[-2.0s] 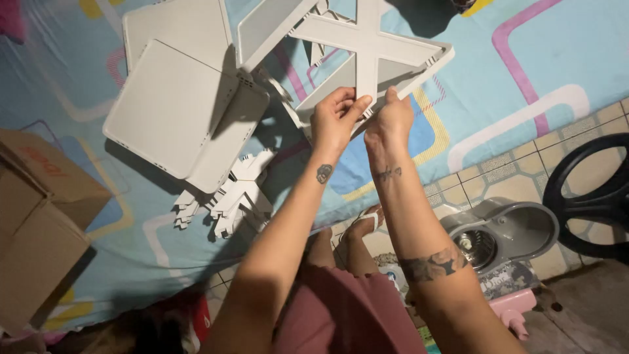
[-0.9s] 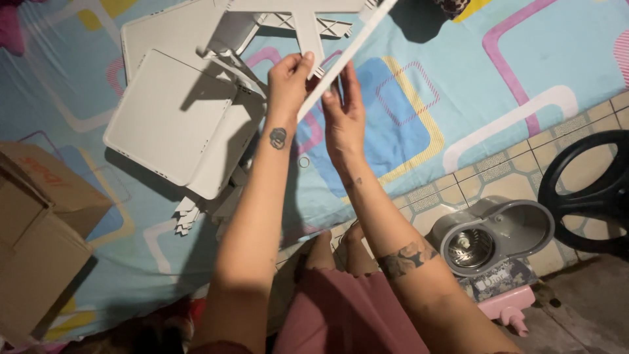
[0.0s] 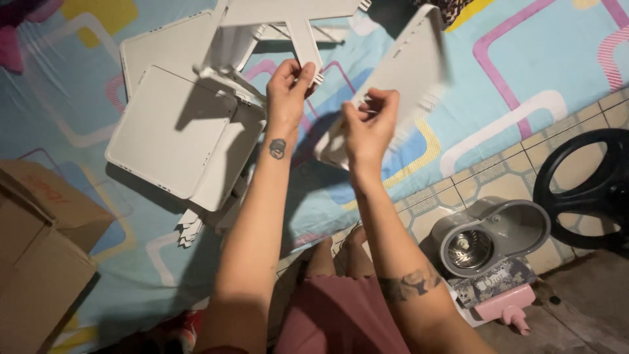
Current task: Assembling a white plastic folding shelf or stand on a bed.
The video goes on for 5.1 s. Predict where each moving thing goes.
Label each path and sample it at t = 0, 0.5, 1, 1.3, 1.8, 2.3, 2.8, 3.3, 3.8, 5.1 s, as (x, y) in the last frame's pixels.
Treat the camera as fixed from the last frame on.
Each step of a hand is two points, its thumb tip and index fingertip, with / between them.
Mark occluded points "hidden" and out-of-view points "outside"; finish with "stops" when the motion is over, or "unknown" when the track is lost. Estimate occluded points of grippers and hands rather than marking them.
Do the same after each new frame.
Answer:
white plastic shelf frame with X-shaped legs: (265, 29) (297, 42) (347, 54) (359, 69) (367, 53) (464, 50) (522, 60) (516, 65) (480, 55) (499, 39)
white square plastic shelf panel: (393, 88) (396, 99) (396, 99) (396, 99) (396, 99) (396, 99) (396, 99) (358, 67) (377, 108) (356, 62)
left hand: (311, 65)/(312, 72) (355, 84)/(350, 88) (407, 100)/(398, 102) (400, 120)/(400, 115) (320, 121)/(295, 103) (376, 107)/(370, 91) (338, 75)/(328, 63) (357, 73)/(351, 61) (374, 78)/(372, 68) (379, 67)/(379, 66)
right hand: (347, 104)/(370, 94) (411, 130)/(439, 126) (405, 142)/(414, 135) (405, 112)/(417, 94) (412, 84)/(431, 85) (450, 94)/(442, 101) (472, 99)/(465, 104) (491, 104)/(487, 107) (491, 115)/(494, 116) (445, 30)/(463, 6)

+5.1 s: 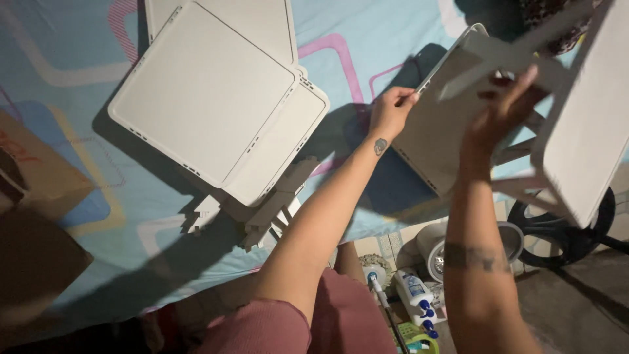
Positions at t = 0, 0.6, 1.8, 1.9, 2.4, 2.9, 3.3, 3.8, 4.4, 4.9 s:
white plastic shelf frame with X-shaped legs: (560, 108) (552, 117) (546, 127) (545, 127) (531, 118) (519, 124) (511, 116) (524, 119) (514, 129) (520, 141)
white square plastic shelf panel: (457, 113) (460, 117) (470, 122) (466, 122) (454, 122) (445, 119) (437, 119) (439, 114) (430, 123) (437, 122)
left hand: (417, 96)/(414, 93) (427, 94)/(429, 81) (435, 110)/(432, 98) (428, 108)/(423, 97) (406, 109)/(411, 103) (396, 130)/(403, 113) (390, 131)/(387, 118) (392, 92)/(421, 103) (387, 113)/(399, 109) (403, 113)/(418, 116)
right hand: (510, 84)/(528, 64) (539, 97)/(512, 80) (485, 84)/(466, 84) (477, 85)/(461, 85) (446, 88)/(431, 90) (435, 99)/(416, 104) (403, 104)/(415, 103) (453, 74)/(453, 52) (446, 87)/(447, 65) (482, 98)/(472, 74)

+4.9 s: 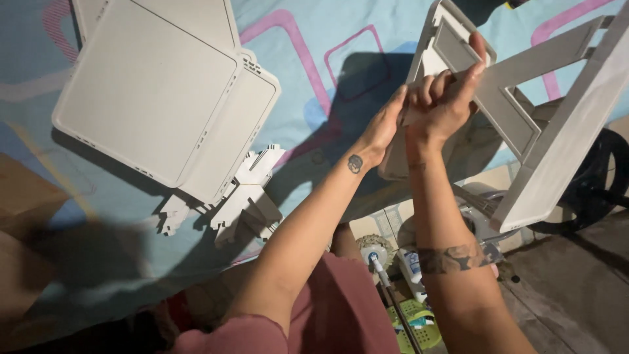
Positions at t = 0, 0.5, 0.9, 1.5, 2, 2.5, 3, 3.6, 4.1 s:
white plastic shelf frame with X-shaped legs: (531, 118) (533, 126) (539, 120) (528, 119) (507, 114) (489, 129) (504, 132) (475, 140) (474, 142)
white square plastic shelf panel: (437, 98) (438, 97) (445, 104) (454, 101) (426, 85) (417, 42) (405, 70) (367, 97) (365, 103)
left hand: (400, 90)/(419, 91) (401, 87)/(410, 96) (435, 31)/(429, 47) (431, 40)/(416, 53) (444, 7)/(415, 22) (448, 19)/outside (435, 33)/outside outside outside/(410, 3)
right hand: (484, 69)/(473, 40) (485, 75)/(477, 43) (460, 63)/(452, 39) (437, 75)/(439, 54) (422, 167)/(424, 147) (451, 25)/(457, 31) (464, 23)/(460, 46) (414, 69)/(419, 91) (407, 78)/(415, 98)

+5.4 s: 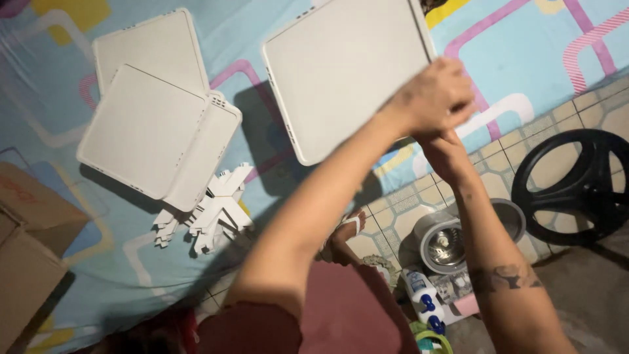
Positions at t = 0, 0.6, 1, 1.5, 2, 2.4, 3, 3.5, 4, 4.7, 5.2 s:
white plastic shelf frame with X-shaped legs: (388, 143) hidden hidden hidden hidden (382, 44) (367, 61) (379, 67) (389, 75) (382, 59) (430, 18)
white square plastic shelf panel: (349, 79) (371, 82) (371, 91) (368, 89) (393, 102) (403, 115) (413, 127) (407, 134) (407, 135) (417, 125) (520, 35)
left hand: (474, 109)/(461, 105) (370, 13)/outside (363, 17)/(353, 22) (359, 18)/(346, 19) (383, 42)/(357, 37) (387, 46)/(373, 53) (466, 84)/(458, 61) (468, 86)/(450, 73) (425, 38)/(410, 27) (417, 69)/(417, 92) (501, 10)/(505, 23)
right hand: (426, 138)/(422, 110) (439, 139)/(434, 126) (447, 140)/(442, 125) (442, 133)/(443, 123) (451, 53)/(465, 35) (463, 44)/(463, 32) (482, 71)/(476, 64) (498, 61)/(473, 79) (505, 49)/(481, 76) (505, 45)/(497, 57) (480, 103)/(543, 25)

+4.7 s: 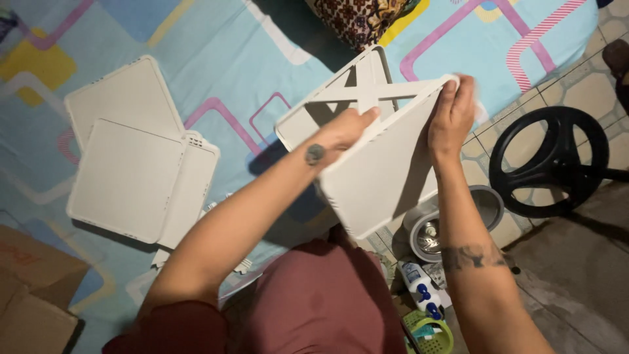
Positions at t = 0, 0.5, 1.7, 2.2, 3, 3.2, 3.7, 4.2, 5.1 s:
white plastic shelf frame with X-shaped legs: (344, 103) (378, 69) (376, 72) (373, 69) (356, 80) (356, 79) (349, 88) (367, 65) (369, 86)
white square plastic shelf panel: (388, 162) (462, 85) (456, 84) (451, 81) (423, 102) (423, 110) (416, 113) (435, 80) (445, 76)
left hand: (379, 109)/(384, 128) (445, 54)/(453, 63) (435, 55)/(447, 25) (440, 46)/(443, 30) (443, 77)/(409, 69) (408, 54)/(410, 65) (406, 74)/(407, 72) (423, 55)/(426, 56) (452, 95)/(455, 94)
right hand: (457, 82)/(454, 89) (436, 150)/(482, 73) (482, 87)/(484, 72) (470, 90)/(476, 68) (485, 83)/(464, 69) (459, 55)/(443, 44) (447, 59)/(435, 43) (440, 119)/(446, 94) (489, 78)/(467, 71)

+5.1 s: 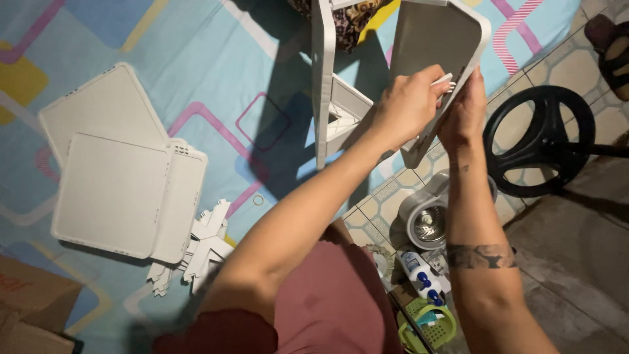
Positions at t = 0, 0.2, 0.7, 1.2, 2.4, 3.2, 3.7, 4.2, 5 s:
white plastic shelf frame with X-shaped legs: (354, 79) (351, 79) (356, 78) (356, 77) (355, 76) (360, 71) (370, 66) (375, 63) (372, 59)
white square plastic shelf panel: (432, 64) (430, 59) (434, 48) (433, 51) (431, 56) (437, 63) (438, 53) (449, 52) (448, 48)
left hand: (440, 83)/(443, 81) (451, 71)/(446, 72) (465, 68)/(459, 50) (464, 41)/(460, 41) (457, 42)/(457, 40) (451, 31)/(441, 26) (451, 91)/(433, 80) (433, 76)/(430, 79) (443, 73)/(440, 76)
right hand: (478, 63)/(455, 57) (494, 53)/(456, 43) (461, 78)/(464, 52) (458, 86)/(463, 57) (455, 81)/(464, 49) (441, 82)/(449, 44) (457, 57)/(455, 25) (470, 48)/(468, 16) (473, 43)/(473, 16)

